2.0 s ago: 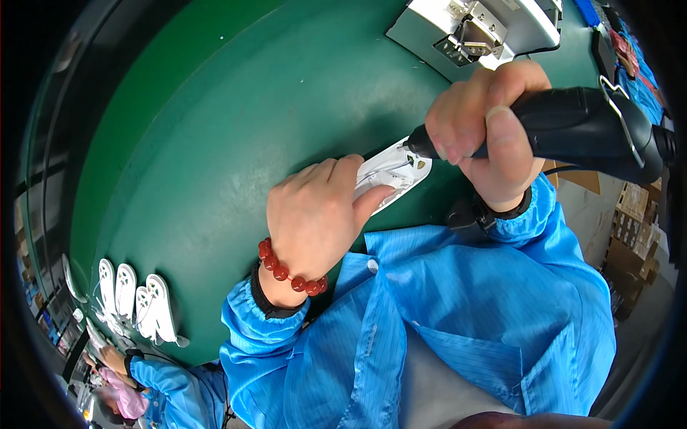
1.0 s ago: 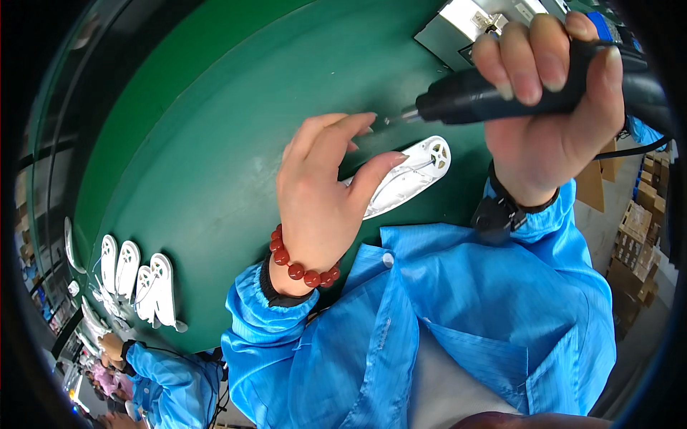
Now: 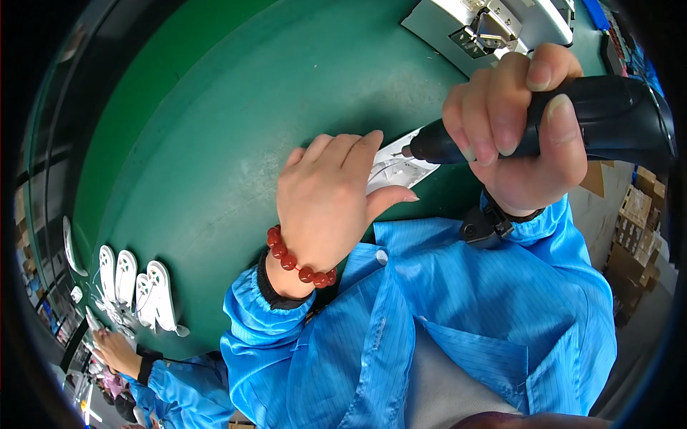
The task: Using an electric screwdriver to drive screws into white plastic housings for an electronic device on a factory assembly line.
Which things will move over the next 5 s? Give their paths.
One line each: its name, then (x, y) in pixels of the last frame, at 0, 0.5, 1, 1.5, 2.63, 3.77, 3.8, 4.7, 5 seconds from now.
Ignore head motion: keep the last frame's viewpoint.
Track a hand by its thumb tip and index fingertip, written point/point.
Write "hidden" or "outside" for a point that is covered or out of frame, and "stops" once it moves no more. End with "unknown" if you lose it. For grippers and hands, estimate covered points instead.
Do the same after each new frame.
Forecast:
black electric screwdriver: (553, 123) (536, 119) (540, 184) (558, 84) (538, 120) (548, 151) (547, 151) (553, 220) (508, 218)
white plastic housing: (389, 172) (387, 172) (385, 171) (385, 164) (380, 160) (383, 162) (383, 162) (381, 145) (143, 80)
left hand: (402, 197)/(374, 138) (405, 199)/(376, 146) (402, 198)/(376, 146) (375, 205)/(367, 135) (383, 174)/(370, 147) (382, 195)/(374, 131) (381, 194)/(375, 131) (385, 179)/(379, 118) (200, 17)/outside
right hand: (579, 107)/(529, 60) (544, 114)/(506, 77) (505, 196)/(504, 133) (500, 42)/(506, 26) (597, 104)/(572, 74) (554, 154)/(532, 119) (553, 156)/(532, 121) (547, 263)/(560, 205) (462, 224)/(470, 186)

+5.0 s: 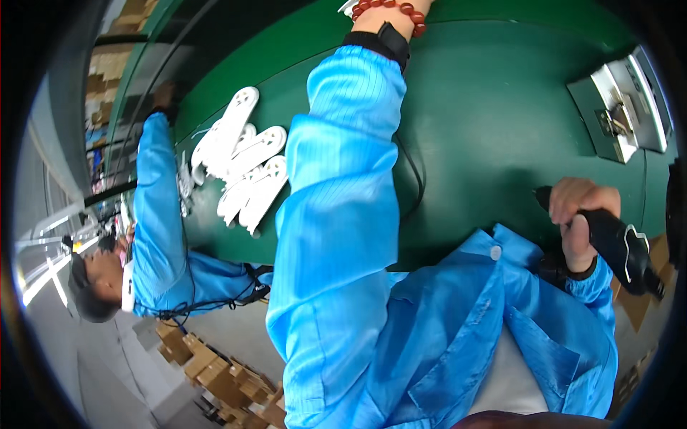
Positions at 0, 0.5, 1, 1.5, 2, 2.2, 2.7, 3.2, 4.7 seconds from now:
black electric screwdriver: (601, 234) (609, 197) (569, 136) (300, 92) (410, 144) (461, 197) (490, 195) (539, 208) hidden
white plastic housing: (350, 8) outside outside outside outside outside outside outside hidden
white plastic housing: (233, 123) (233, 123) (242, 118) (234, 135) (376, 81) (468, 105) (487, 98) (504, 93) (500, 91)
white plastic housing: (255, 152) (255, 152) (284, 136) (305, 136) (449, 160) (466, 164) (505, 174) stops
white plastic housing: (238, 195) (238, 195) (238, 195) (275, 193) (410, 191) (490, 214) (460, 232) stops
white plastic housing: (263, 193) (263, 193) (263, 193) (313, 207) (418, 239) (463, 250) (442, 254) stops
left hand: outside (197, 144)/(190, 132) (237, 149)/(236, 126) (264, 144)/(263, 127) (389, 134)/(401, 116) (456, 149)/(472, 129) (421, 134)/(429, 104) (449, 110)/(452, 98) (469, 106)/(448, 95)
right hand: (574, 224)/(586, 202) (582, 185)/(587, 172) (506, 151)/(511, 129) (338, 90)/(296, 62) (445, 126)/(415, 103) (493, 177)/(486, 154) (521, 190)/(529, 150) (547, 224)/(554, 191) unknown

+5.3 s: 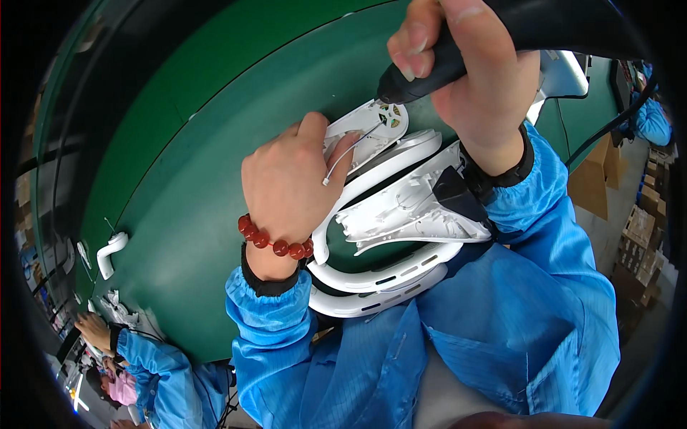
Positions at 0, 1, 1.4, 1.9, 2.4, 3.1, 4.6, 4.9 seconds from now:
black electric screwdriver: (499, 38) (634, 135) (633, 123) (604, 135) (565, 130) (628, 173) (530, 108) (509, 84)
left hand: (351, 139)/(314, 149) (339, 147)/(361, 116) (329, 143)/(340, 131) (334, 144)/(327, 148) (332, 151)/(331, 152) (327, 150)/(324, 149) (335, 149)/(334, 143) (334, 149)/(334, 144)
right hand: outside/(451, 8) (655, 127)/(647, 108) (646, 103)/(627, 99) (632, 122)/(619, 106) (546, 112)/(518, 77) (661, 184)/(653, 161) (499, 49)/(453, 71) (474, 29)/(445, 56)

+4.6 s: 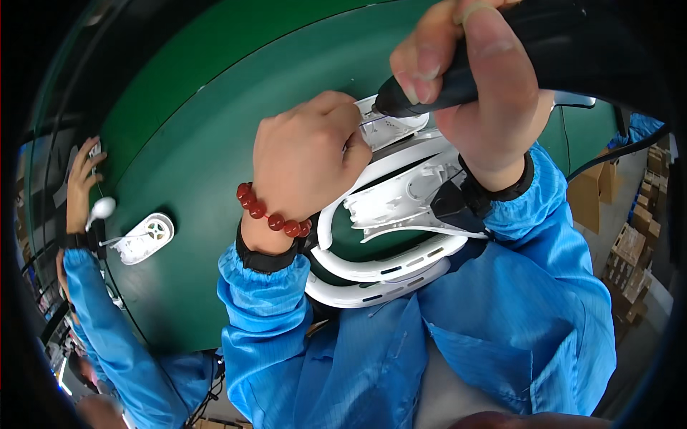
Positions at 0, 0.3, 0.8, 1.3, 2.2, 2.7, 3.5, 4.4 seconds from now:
black electric screwdriver: (515, 59) (500, 48) (485, 44) (605, 97) (601, 112) (569, 90) (507, 55) (608, 105)
white plastic housing: (381, 125) (380, 125) (377, 128) (332, 42) outside outside hidden hidden
white plastic housing: (376, 169) (376, 169) (376, 169) (376, 169) (375, 137) (366, 155) (370, 159) (376, 157)
left hand: (347, 133)/(347, 129) (346, 133)/(346, 129) (346, 138)/(344, 135) (307, 56)/(298, 47) (362, 168)/(358, 152) (361, 186)/(352, 151) (369, 186)/(356, 131) (361, 192)/(367, 137)
right hand: (490, 14)/(461, 45) (476, 7)/(455, 37) (403, 30)/(418, 60) unknown

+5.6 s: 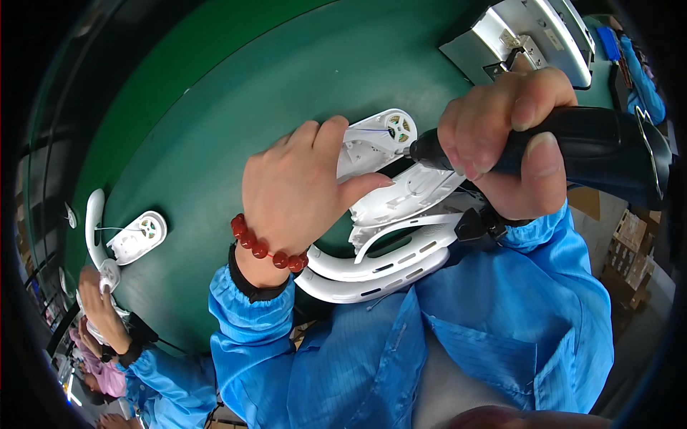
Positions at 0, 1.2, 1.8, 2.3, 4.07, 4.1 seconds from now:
black electric screwdriver: (547, 145) (539, 134) (535, 121) (531, 149) (521, 84) (516, 82)
left hand: (370, 183)/(339, 128) (381, 181)/(380, 137) (388, 188)/(371, 121) (385, 193)/(373, 118) (382, 183)/(348, 130) (382, 183)/(349, 130)
right hand: (550, 156)/(522, 106) (598, 157)/(558, 100) (542, 126)/(510, 86) (517, 172)/(500, 120) (551, 92)/(496, 50) (536, 88)/(481, 49)

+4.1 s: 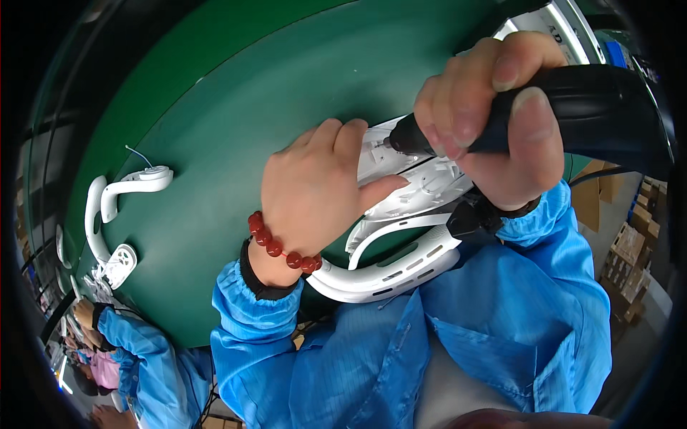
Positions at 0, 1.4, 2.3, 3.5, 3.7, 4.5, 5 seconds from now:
black electric screwdriver: (537, 113) (634, 122) (584, 150) (577, 152) (577, 154) (583, 180) (576, 155)
white plastic housing: (374, 153) outside outside hidden hidden hidden hidden
white plastic housing: (421, 190) (447, 173) (409, 179) (416, 181) (413, 178) stops
left hand: (390, 185)/(360, 131) (426, 196)/(416, 155) (372, 172)/(362, 172) (372, 169)/(365, 169) (381, 181)/(371, 159) (403, 205)/(392, 150) (399, 205)/(390, 148)
right hand: (554, 119)/(508, 76) (643, 109)/(629, 102) (598, 140)/(578, 113) (589, 150)/(569, 118) (613, 165)/(596, 129) (617, 191)/(605, 151) (589, 149)/(573, 124)

